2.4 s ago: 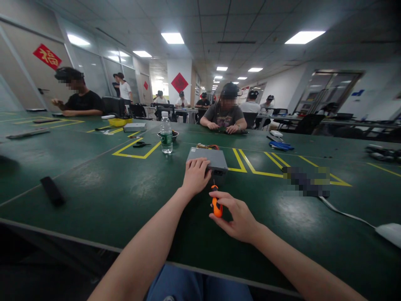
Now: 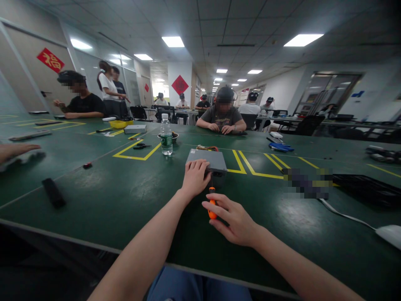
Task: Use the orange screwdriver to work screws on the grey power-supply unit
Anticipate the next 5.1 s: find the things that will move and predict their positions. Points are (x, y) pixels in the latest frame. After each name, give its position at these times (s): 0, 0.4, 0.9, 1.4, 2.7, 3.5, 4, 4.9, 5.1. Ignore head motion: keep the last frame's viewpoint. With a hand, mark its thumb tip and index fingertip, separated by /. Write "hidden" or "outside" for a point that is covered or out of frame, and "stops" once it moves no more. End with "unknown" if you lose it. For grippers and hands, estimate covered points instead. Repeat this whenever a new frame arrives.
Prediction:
orange-handled screwdriver: (212, 201) (213, 204) (214, 203) (214, 202) (215, 201) (237, 198) (236, 198) (230, 206) (232, 205)
right hand: (227, 221)/(219, 207) (226, 222)/(223, 205) (228, 221)/(221, 205) (224, 223)/(221, 203) (225, 221)/(226, 202) (252, 210)/(247, 198) (251, 211)/(246, 199) (242, 219)/(237, 211) (243, 217)/(239, 208)

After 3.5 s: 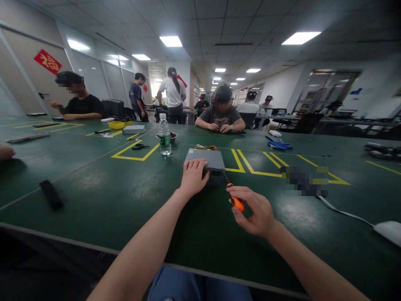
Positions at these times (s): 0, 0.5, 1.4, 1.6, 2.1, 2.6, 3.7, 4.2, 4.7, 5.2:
orange-handled screwdriver: (235, 197) (234, 197) (228, 205) (231, 204) (228, 202) (225, 202) (224, 202) (222, 204) (224, 204) (226, 205)
right hand: (250, 209)/(245, 197) (249, 209)/(243, 198) (240, 218)/(235, 210) (241, 216)/(237, 207) (241, 217)/(239, 202) (237, 219)/(236, 204) (239, 217)/(231, 202) (236, 218)/(231, 205) (235, 218)/(236, 206) (237, 220)/(240, 208)

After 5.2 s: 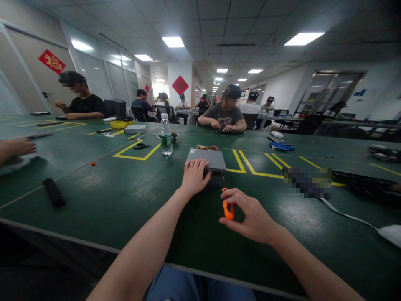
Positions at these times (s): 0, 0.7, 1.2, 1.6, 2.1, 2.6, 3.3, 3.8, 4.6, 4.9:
right hand: (238, 221)/(241, 208) (239, 224)/(231, 204) (241, 225)/(233, 208) (242, 224)/(240, 206) (243, 224)/(236, 207) (243, 221)/(236, 206) (242, 219)/(241, 205) (242, 219)/(238, 204) (237, 221)/(232, 207) (240, 219)/(239, 203)

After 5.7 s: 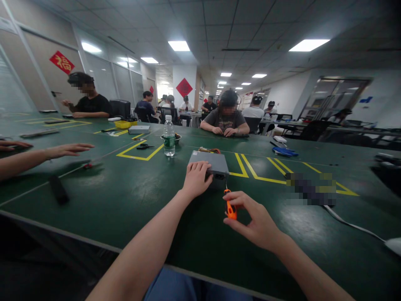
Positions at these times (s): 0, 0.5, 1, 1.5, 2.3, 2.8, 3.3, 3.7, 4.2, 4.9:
orange-handled screwdriver: (230, 206) (231, 206) (230, 205) (229, 205) (221, 208) (220, 208) (219, 208) (214, 208) (216, 207) (216, 205)
right hand: (242, 220)/(244, 209) (242, 218)/(242, 203) (242, 217)/(238, 200) (243, 218)/(235, 203) (234, 221)/(231, 206) (233, 221)/(231, 206) (230, 223)/(228, 207) (228, 225)/(225, 211) (228, 223)/(225, 212) (231, 220)/(226, 206)

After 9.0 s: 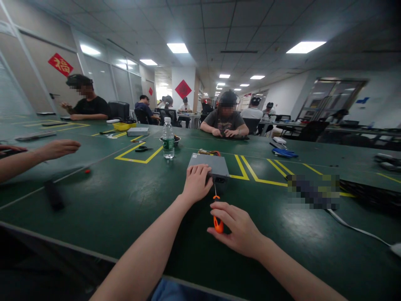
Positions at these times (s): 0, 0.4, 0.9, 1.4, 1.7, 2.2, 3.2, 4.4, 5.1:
orange-handled screwdriver: (217, 214) (214, 213) (213, 214) (212, 215) (212, 214) (212, 214) (214, 214) (213, 214) (225, 216)
right hand: (226, 230)/(225, 216) (224, 235)/(224, 218) (226, 234)/(219, 215) (223, 234)/(221, 220) (226, 233)/(217, 218) (225, 232)/(217, 218) (224, 234)/(226, 221) (225, 233)/(224, 219) (240, 229)/(236, 219)

